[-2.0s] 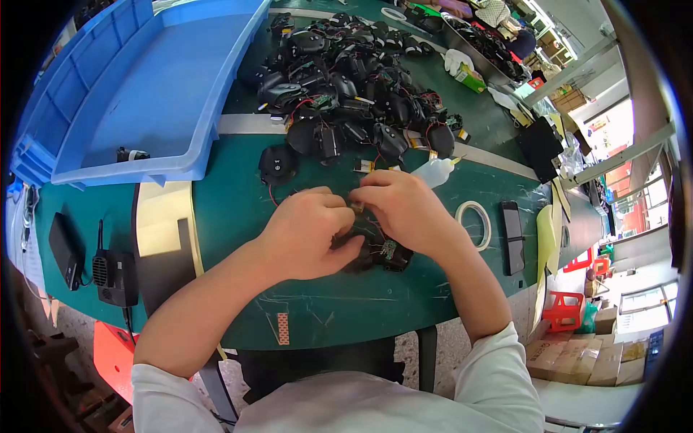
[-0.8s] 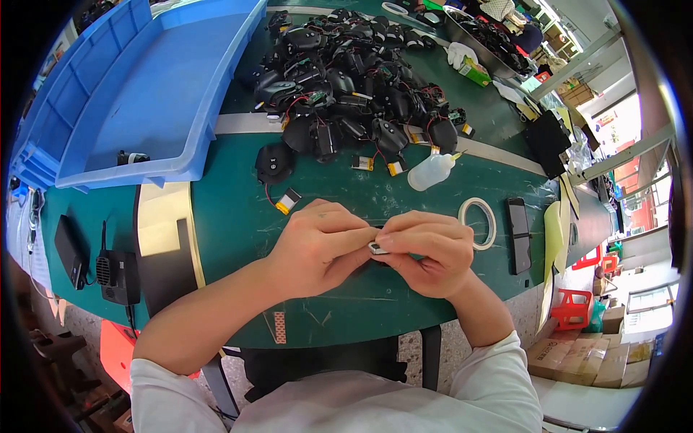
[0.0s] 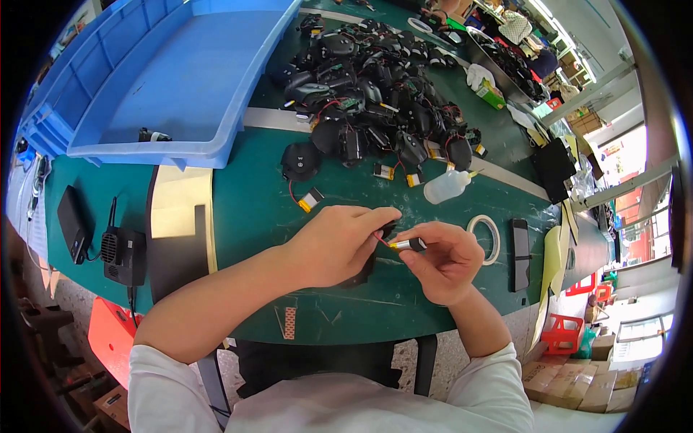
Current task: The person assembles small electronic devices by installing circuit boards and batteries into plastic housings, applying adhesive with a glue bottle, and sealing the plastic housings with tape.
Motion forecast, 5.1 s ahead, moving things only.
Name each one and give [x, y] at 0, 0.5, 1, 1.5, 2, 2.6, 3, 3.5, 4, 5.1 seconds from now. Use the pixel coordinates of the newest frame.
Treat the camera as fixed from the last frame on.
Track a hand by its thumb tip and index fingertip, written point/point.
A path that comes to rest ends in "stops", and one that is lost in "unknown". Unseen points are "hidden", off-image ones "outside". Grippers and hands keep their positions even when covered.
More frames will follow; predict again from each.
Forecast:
black mouse housing with wired battery: [374, 249] [371, 245] [372, 204] [365, 225] [364, 248] [361, 257] [360, 255] [365, 254] [360, 251] [372, 260]
small black foam tape strip: [200, 221] [200, 221] [255, 214] [326, 205] [402, 197] [383, 224] [384, 223] [391, 217] [374, 200] [380, 222]
left hand: [371, 249]/[400, 212] [396, 220]/[392, 209] [375, 189]/[389, 188] [358, 178]/[382, 185] [366, 192]/[378, 170] [361, 215]/[381, 178] [358, 216]/[383, 187] [369, 218]/[386, 196] [360, 203]/[372, 193] [369, 234]/[395, 197]
right hand: [406, 257]/[416, 229] [413, 191]/[419, 176] [228, 222]/[223, 216] [220, 257]/[205, 247] [402, 209]/[415, 201] [376, 223]/[392, 223] [377, 222]/[393, 223] [385, 217]/[402, 218] [380, 211]/[385, 199] [393, 224]/[396, 214]

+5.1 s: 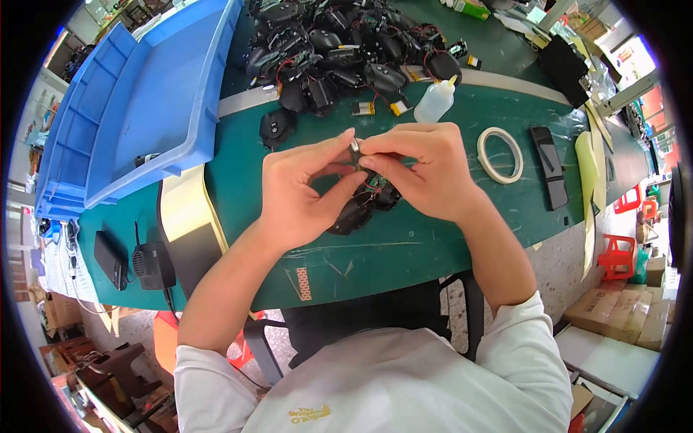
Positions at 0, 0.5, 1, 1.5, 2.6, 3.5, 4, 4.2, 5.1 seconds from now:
black mouse housing with wired battery: [363, 201] [361, 210] [349, 214] [342, 200] [347, 177] [353, 178] [350, 174] [340, 175] [345, 179]
left hand: [356, 176]/[364, 129] [353, 183]/[365, 145] [347, 170]/[355, 125] [355, 193]/[361, 159] [347, 159]/[356, 138] [351, 162]/[355, 121] [350, 159]/[353, 122] [342, 165]/[339, 125] [344, 172]/[358, 135]
right hand: [375, 158]/[373, 147] [367, 171]/[389, 145] [347, 174]/[375, 179] [365, 186]/[366, 173] [389, 160]/[378, 147] [385, 156]/[385, 138] [380, 155]/[385, 143] [368, 157]/[373, 148] [369, 166]/[374, 148]

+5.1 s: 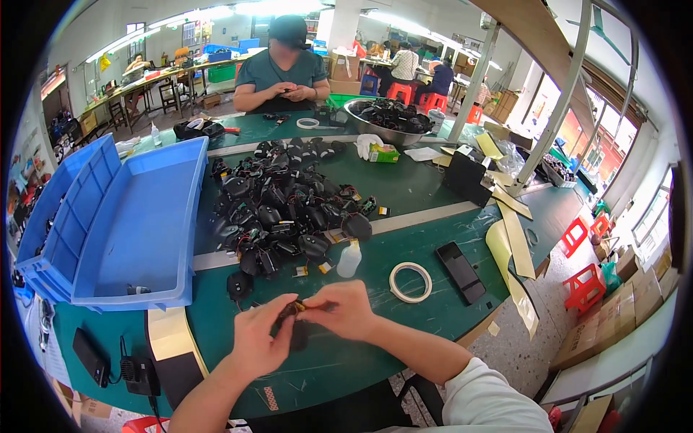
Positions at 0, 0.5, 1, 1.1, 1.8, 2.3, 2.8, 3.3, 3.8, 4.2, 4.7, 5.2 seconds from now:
black mouse housing with wired battery: [292, 323] [286, 319] [281, 313] [272, 304] outside outside outside [358, 432] outside outside outside outside
left hand: [291, 318]/[297, 293] [296, 312]/[291, 294] [292, 298]/[282, 290] [285, 293]/[276, 285] [314, 431]/[305, 419] outside/[332, 426] outside/[349, 423] outside/[342, 418] outside/[338, 421] outside/[339, 426] outside outside
right hand: [308, 312]/[310, 300] [295, 322]/[302, 304] [313, 321]/[309, 306] [334, 337]/[334, 325] outside/[365, 421] [374, 426]/[368, 410] outside/[368, 414] outside/[373, 426] outside outside outside outside

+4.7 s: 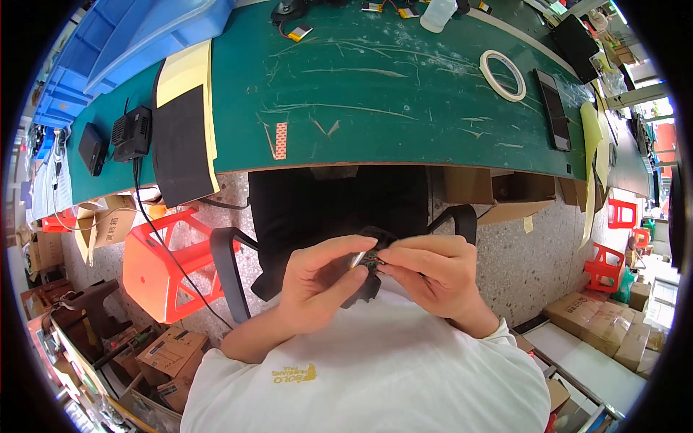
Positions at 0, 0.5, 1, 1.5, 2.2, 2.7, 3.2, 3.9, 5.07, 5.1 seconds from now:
left hand: [363, 273]/[375, 240] [363, 273]/[380, 244] [364, 272]/[374, 237] [363, 270]/[372, 234] [362, 269]/[371, 233] [364, 271]/[373, 232] [362, 266]/[368, 229] [360, 288]/[367, 239] [366, 267]/[374, 221] [366, 267]/[374, 219]
right hand: [389, 264]/[388, 253] [392, 267]/[385, 255] [392, 252]/[386, 240] [391, 251]/[384, 242] [394, 251]/[391, 240] [390, 246]/[391, 238] [379, 237]/[381, 227] [387, 261]/[371, 241] [393, 229]/[389, 222] [392, 228]/[388, 220]

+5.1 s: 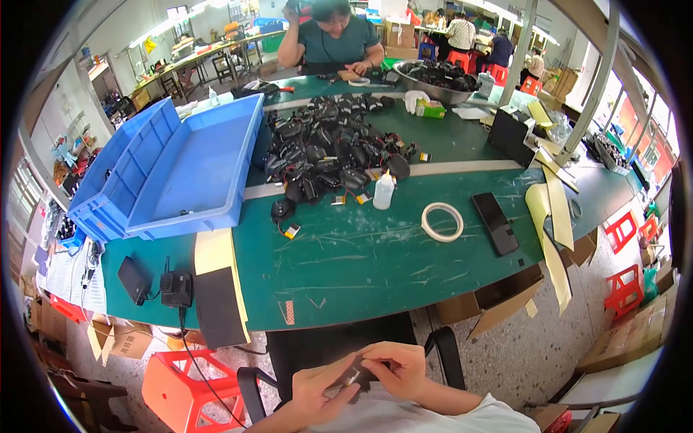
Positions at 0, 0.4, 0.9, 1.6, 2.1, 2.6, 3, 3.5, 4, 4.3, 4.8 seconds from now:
black mouse housing with wired battery: [353, 376] [350, 353] [328, 247] [316, 262] [317, 259] [337, 255] [347, 257] [350, 343] [349, 351] [371, 347] [338, 345]
left hand: [357, 385]/[356, 354] [352, 358]/[356, 320] [336, 228]/[338, 221] [329, 261]/[322, 241] [327, 251]/[320, 237] [341, 245]/[344, 230] [345, 248]/[350, 227] [323, 340]/[330, 313] [339, 365]/[337, 329] [350, 366]/[340, 325] [314, 357]/[314, 314]
right hand: [371, 359]/[366, 354] [370, 333]/[362, 319] [342, 227]/[339, 226] [343, 263]/[342, 253] [334, 266]/[345, 262] [346, 240]/[357, 245] [348, 300]/[379, 249] [363, 365]/[365, 330] [357, 373]/[364, 329] [385, 364]/[384, 324] [359, 383]/[375, 340]

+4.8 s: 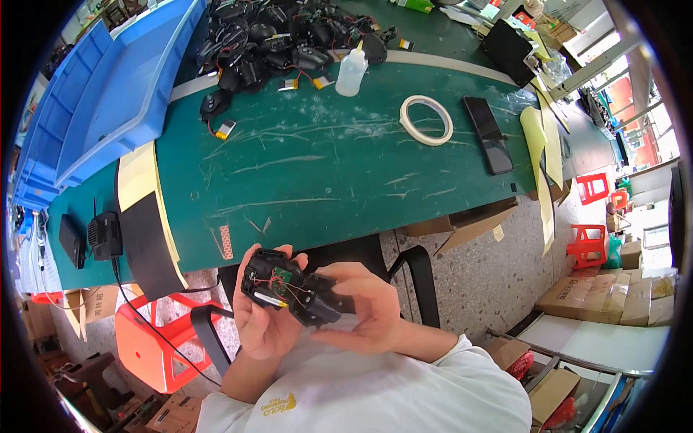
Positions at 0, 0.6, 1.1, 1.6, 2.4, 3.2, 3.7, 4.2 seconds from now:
black mouse housing with wired battery: [290, 288] [279, 296] [289, 286] [299, 300] [295, 302] [299, 304] [290, 306] hidden
translucent glue bottle: [352, 71] [363, 69] [382, 197] [325, 294] [324, 297] [328, 299] [357, 274] [366, 269]
left hand: [259, 311]/[257, 244] [249, 302]/[266, 251] [260, 289]/[286, 243] [274, 303]/[289, 253] [273, 307]/[284, 254] [270, 311]/[293, 257] [264, 312]/[280, 260] unknown
right hand: [322, 334]/[339, 282] [384, 90]/[356, 74] [373, 238]/[434, 158] [346, 301]/[332, 277] [342, 306]/[326, 284] [372, 336]/[343, 272] [379, 342]/[352, 292] [404, 323]/[364, 286]

